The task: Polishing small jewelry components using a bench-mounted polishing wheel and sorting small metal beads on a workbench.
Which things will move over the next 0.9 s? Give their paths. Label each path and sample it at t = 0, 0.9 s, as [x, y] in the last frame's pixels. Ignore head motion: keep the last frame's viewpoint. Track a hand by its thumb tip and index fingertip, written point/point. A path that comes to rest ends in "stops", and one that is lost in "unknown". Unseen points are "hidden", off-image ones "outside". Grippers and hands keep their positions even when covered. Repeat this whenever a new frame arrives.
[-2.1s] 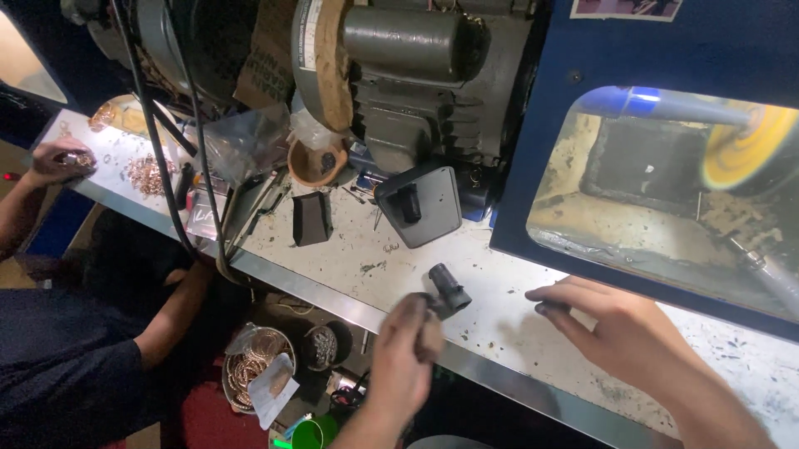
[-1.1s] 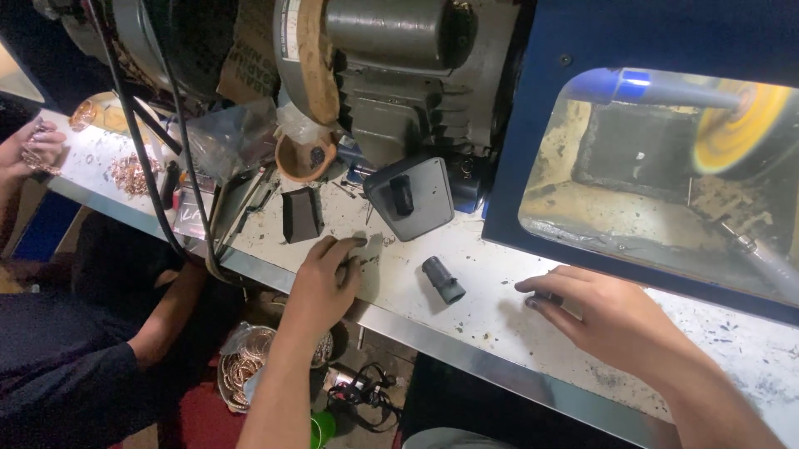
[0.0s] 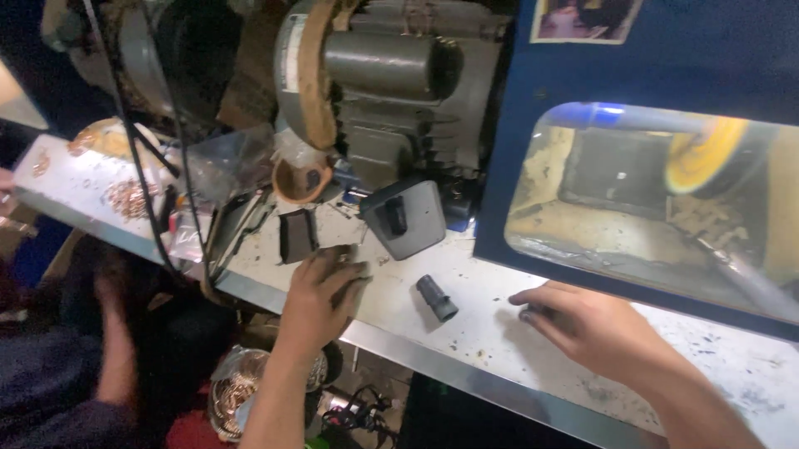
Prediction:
left hand: [359, 283]/[359, 265] [411, 337]/[400, 322]
right hand: [529, 317]/[513, 306] [774, 435]/[778, 415]

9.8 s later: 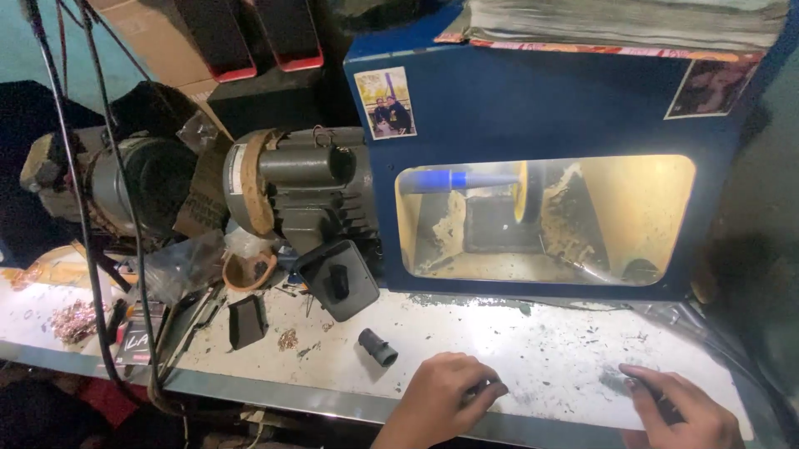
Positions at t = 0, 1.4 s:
left hand: [503, 391]/[499, 389] [511, 414]/[499, 408]
right hand: [630, 393]/[622, 374] [650, 385]/[640, 373]

